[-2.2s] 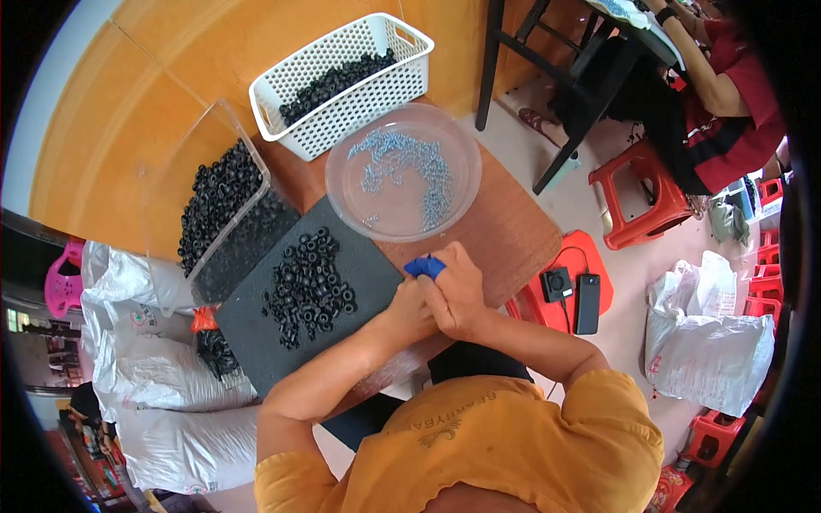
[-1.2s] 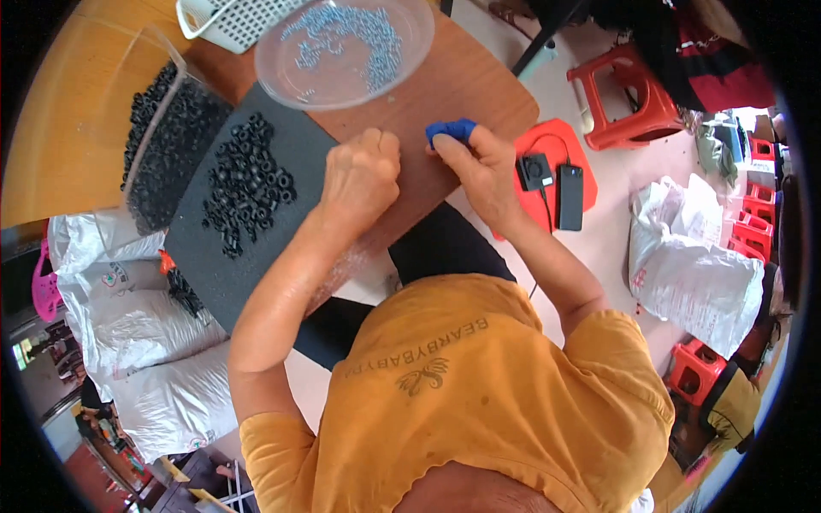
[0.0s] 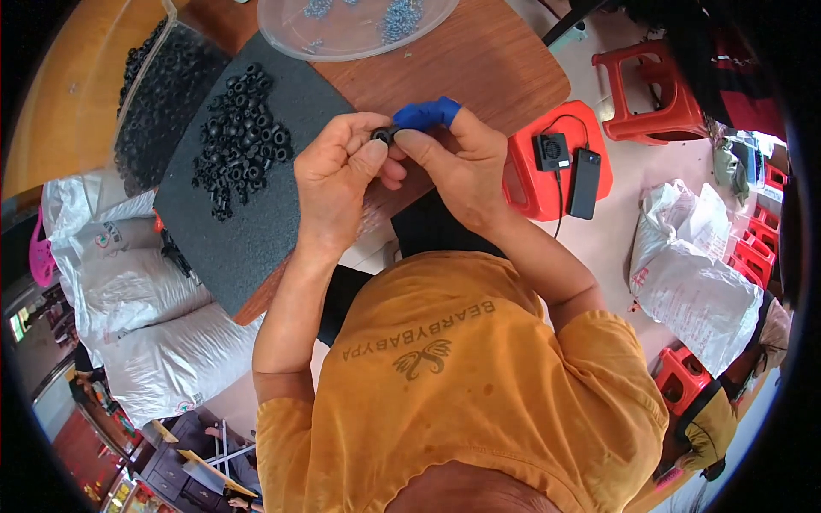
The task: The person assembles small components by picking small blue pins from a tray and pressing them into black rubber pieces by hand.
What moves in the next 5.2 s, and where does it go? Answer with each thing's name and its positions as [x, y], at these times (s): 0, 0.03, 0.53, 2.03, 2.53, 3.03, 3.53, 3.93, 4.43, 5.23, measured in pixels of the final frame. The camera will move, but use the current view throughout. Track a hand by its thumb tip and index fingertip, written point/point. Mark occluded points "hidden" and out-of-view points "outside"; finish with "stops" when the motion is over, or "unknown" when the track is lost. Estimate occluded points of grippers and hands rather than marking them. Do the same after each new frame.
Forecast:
black rubber piece: [382, 135] [383, 135] [379, 137] [361, 176] [365, 174] [370, 171] [376, 168] [364, 172] [351, 180] [341, 190]
left hand: [383, 140]/[394, 118] [382, 140]/[392, 119] [381, 144]/[383, 123] [351, 175]/[366, 163] [359, 172]/[371, 164] [358, 170]/[371, 164] [367, 170]/[369, 162] [373, 179]/[371, 164] [355, 190]/[357, 166] [343, 197]/[342, 178]
right hand: [405, 140]/[407, 129] [406, 139]/[408, 128] [399, 142]/[402, 129] [385, 174]/[380, 158] [386, 179]/[386, 159] [387, 173]/[387, 156] [392, 171]/[392, 155] [386, 171]/[389, 160] [378, 178]/[372, 165] [359, 197]/[359, 183]

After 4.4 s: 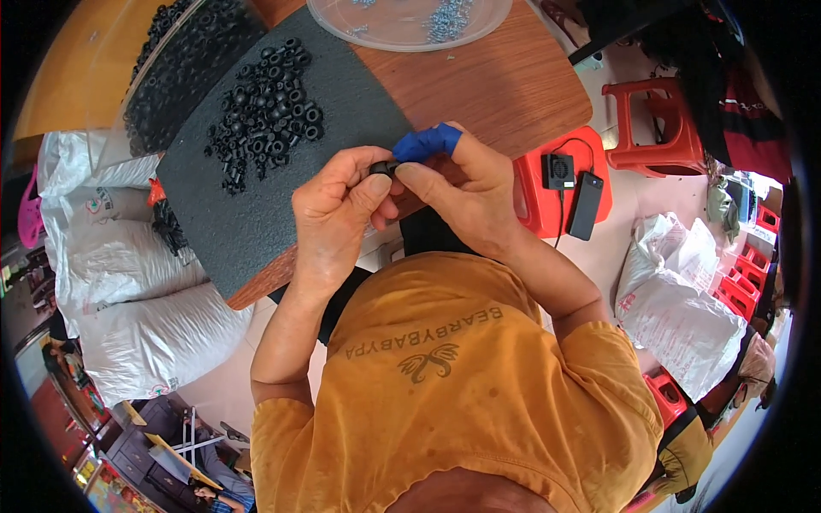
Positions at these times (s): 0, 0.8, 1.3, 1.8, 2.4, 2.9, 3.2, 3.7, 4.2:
black rubber piece: [384, 168] [373, 176] [375, 176] [375, 172] [374, 175] [373, 181] [378, 186] [377, 183] [385, 188]
left hand: [387, 179]/[391, 156] [374, 183]/[374, 165] [381, 181]/[382, 164] [371, 178]/[380, 157] [373, 182]/[380, 162] [376, 187]/[379, 169] [379, 192]/[383, 173] [379, 187]/[386, 175] [372, 182]/[381, 183]
right hand: [411, 170]/[406, 156] [393, 185]/[395, 171] [397, 178]/[402, 171] [402, 171]/[402, 159] [399, 175]/[400, 166] [398, 189]/[403, 181] [401, 188]/[402, 182] [399, 188]/[405, 180] [402, 196]/[403, 180]

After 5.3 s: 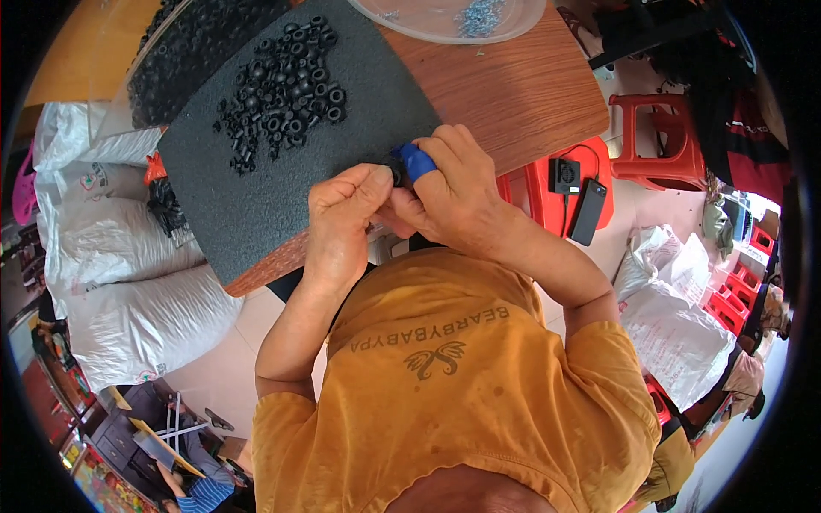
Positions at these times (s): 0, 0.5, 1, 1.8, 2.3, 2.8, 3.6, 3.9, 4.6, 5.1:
black rubber piece: [395, 171] [393, 172] [386, 152] [394, 154] [394, 161] [395, 162] [398, 166] [397, 166] [383, 151] [384, 156]
left hand: [381, 166]/[403, 185] [382, 169]/[403, 196] [370, 147]/[387, 142] [377, 147]/[391, 148] [379, 154]/[391, 162] [374, 154]/[383, 165] [384, 164]/[394, 176] [383, 162]/[391, 174] [378, 156]/[386, 159] [373, 154]/[380, 150]
right hand: [403, 188]/[425, 182] [411, 209]/[427, 197] [394, 169]/[410, 147] [401, 173]/[426, 168] [401, 180]/[423, 172] [397, 188]/[424, 175] [401, 188]/[426, 180] [403, 187]/[429, 182] [393, 187]/[413, 175] [384, 177]/[411, 170]

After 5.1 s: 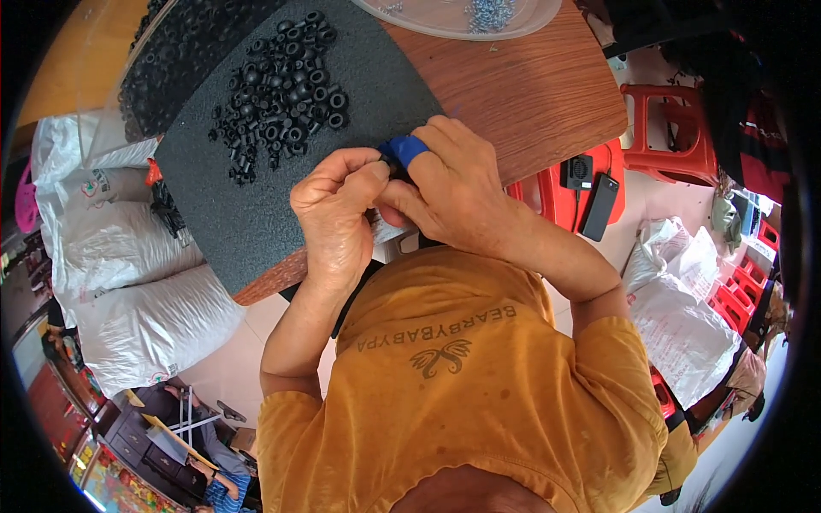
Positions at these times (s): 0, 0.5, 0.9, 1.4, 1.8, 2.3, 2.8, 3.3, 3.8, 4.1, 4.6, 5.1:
left hand: [378, 163]/[386, 159] [381, 166]/[393, 176] [369, 169]/[392, 185] [362, 151]/[392, 177] [332, 178]/[358, 179] [239, 192]/[233, 182] [246, 175]/[233, 158] [254, 119]/[243, 98] [254, 104]/[246, 85] [243, 102]/[233, 92] [298, 173]/[287, 164] [289, 177]/[276, 166]
right hand: [391, 187]/[420, 180] [397, 186]/[422, 177] [391, 196]/[418, 185] [389, 185]/[419, 176] outside outside [410, 99]/[418, 93] [414, 129]/[399, 111] [417, 130]/[389, 105] [415, 124]/[388, 106] [407, 150]/[379, 105] [424, 139]/[410, 150]

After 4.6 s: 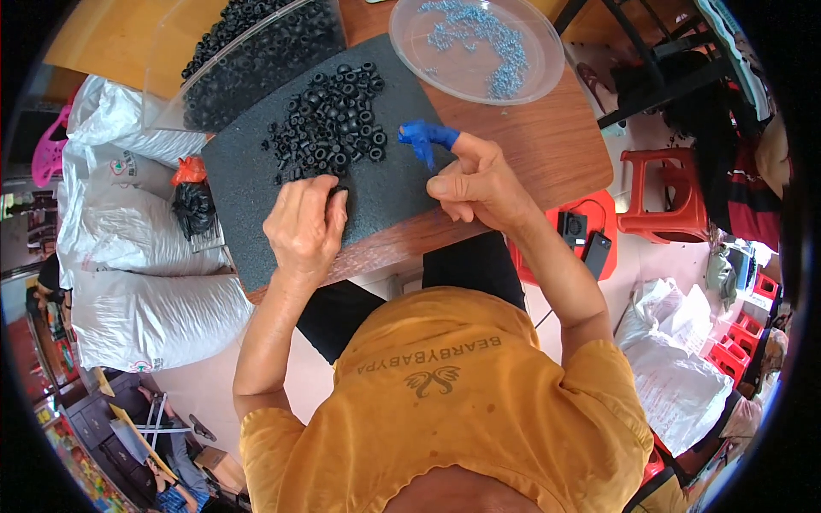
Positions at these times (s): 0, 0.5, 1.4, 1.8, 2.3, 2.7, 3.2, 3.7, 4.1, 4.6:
left hand: [338, 191]/[333, 180] [327, 195]/[320, 181] [375, 209]/[345, 187] [383, 250]/[350, 193] [271, 194]/[257, 191] [327, 196]/[321, 182] [331, 195]/[325, 177] [338, 201]/[324, 178] [354, 209]/[339, 186] [347, 206]/[336, 197]
right hand: [431, 184]/[413, 147] [447, 174]/[434, 184] [429, 204]/[382, 238] [402, 230]/[387, 272] [460, 308]/[445, 326] [665, 461]/[643, 493] [588, 452]/[524, 452] [390, 202]/[394, 195] [357, 196]/[363, 191] [360, 193]/[362, 189]

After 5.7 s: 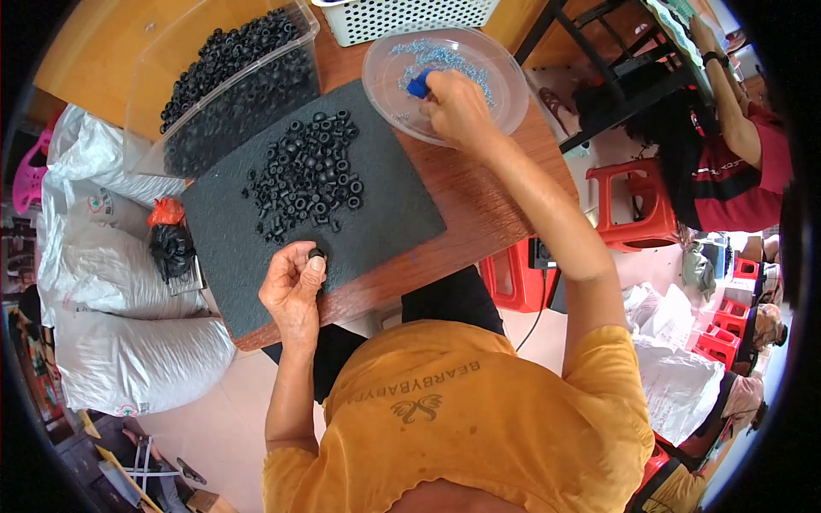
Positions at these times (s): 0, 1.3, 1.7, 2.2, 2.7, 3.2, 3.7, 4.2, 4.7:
black rubber piece: [317, 255] [321, 252] [349, 210] [337, 231] [319, 245] [315, 238] [313, 249] [330, 261] [345, 280]
small blue pin: hidden [410, 115] [359, 210] [341, 234] [325, 240] [334, 232] [336, 242] [341, 261] [346, 280]
left hand: [321, 257]/[312, 246] [319, 251]/[315, 238] [346, 218]/[344, 203] [330, 236]/[334, 228] [324, 247]/[321, 235] [311, 244]/[312, 239] [313, 252]/[310, 237] [330, 267]/[326, 248] [340, 284]/[343, 268]
right hand: [422, 105]/[427, 97] [414, 104]/[426, 107] [361, 200]/[359, 194] [342, 227]/[348, 218] [330, 234]/[336, 222] [342, 227]/[353, 212] [345, 238]/[352, 221] [342, 260]/[345, 235] [359, 255]/[373, 240]

